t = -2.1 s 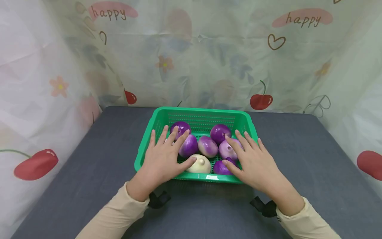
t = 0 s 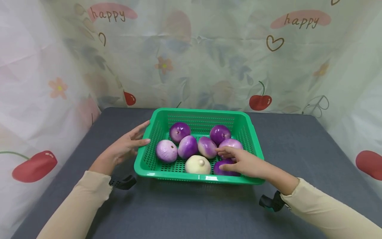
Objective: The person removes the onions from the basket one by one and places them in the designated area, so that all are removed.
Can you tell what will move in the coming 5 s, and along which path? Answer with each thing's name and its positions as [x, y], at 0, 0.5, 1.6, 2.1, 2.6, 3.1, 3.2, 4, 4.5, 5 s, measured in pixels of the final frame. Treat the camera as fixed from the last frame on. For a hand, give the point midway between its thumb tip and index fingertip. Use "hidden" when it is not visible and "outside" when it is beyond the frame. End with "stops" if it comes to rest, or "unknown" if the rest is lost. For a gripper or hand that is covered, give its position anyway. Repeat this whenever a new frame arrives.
deep purple onion: [226, 169] [225, 168] [240, 148] [272, 123] [274, 121] [269, 127] [268, 128] stops
right hand: [216, 157] [216, 166] [232, 146] [266, 122] [270, 119] [265, 126] stops

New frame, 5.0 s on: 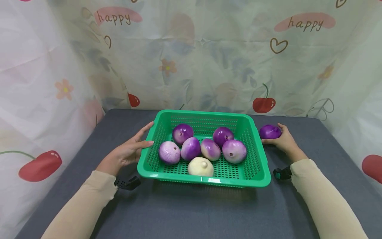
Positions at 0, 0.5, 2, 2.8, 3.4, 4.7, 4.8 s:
white-topped onion: [201, 167] [201, 167] [200, 167] [203, 163] [224, 142] [297, 119] [298, 122]
right hand: [268, 131] [273, 113] [197, 161] [200, 160] [222, 140] [294, 116] [296, 120]

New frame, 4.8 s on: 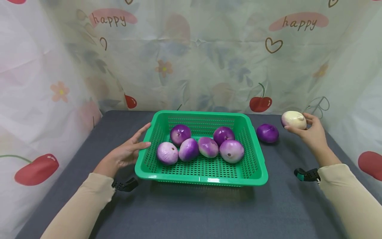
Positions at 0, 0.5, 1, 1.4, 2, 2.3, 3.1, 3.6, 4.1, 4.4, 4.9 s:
white-topped onion: [294, 121] [292, 131] [289, 134] stops
large purple onion with pale base: [232, 151] [232, 151] [232, 151] [232, 151] [232, 151] [232, 151] [232, 151] [232, 151] [231, 153] [225, 155] [213, 170]
right hand: [292, 118] [291, 129] [288, 131] [287, 132] [287, 132] [287, 132] [279, 102] [237, 119] [224, 138] [220, 151] [217, 167]

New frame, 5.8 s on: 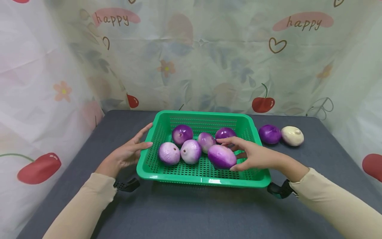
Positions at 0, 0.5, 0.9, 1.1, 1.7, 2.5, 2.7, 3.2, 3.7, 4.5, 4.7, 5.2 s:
large purple onion with pale base: [222, 157] [260, 133] [292, 121] [297, 119] [307, 112] [324, 129] [321, 134] [317, 138] [316, 138] [317, 139] [317, 140] [321, 141]
right hand: [223, 154] [259, 134] [289, 120] [294, 119] [306, 111] [323, 127] [320, 134] [317, 140] [316, 140] [317, 139] [317, 139] [312, 110]

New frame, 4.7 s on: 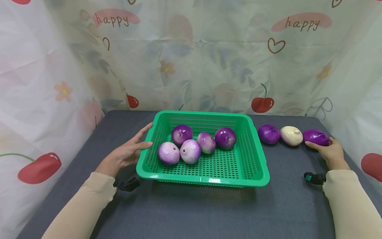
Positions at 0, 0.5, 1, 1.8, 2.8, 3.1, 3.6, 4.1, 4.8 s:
cream and lilac onion: [207, 143] [207, 143] [207, 143] [207, 143] [217, 124] [241, 103] [290, 103] [294, 129] [277, 153]
right hand: [316, 139] [311, 110] [254, 90] [204, 128] [213, 122] [238, 101] [289, 103] [291, 128] [274, 150]

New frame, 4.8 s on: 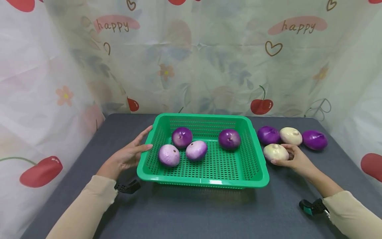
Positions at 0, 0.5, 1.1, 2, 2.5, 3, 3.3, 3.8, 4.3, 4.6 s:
lilac and purple onion: [196, 151] [196, 151] [196, 151] [196, 151] [196, 151] [196, 151] [196, 151] [196, 151] [196, 152] [204, 130]
right hand: [273, 151] [273, 150] [274, 150] [274, 148] [269, 116] [222, 105] [201, 124] [191, 145] [191, 150] [198, 130]

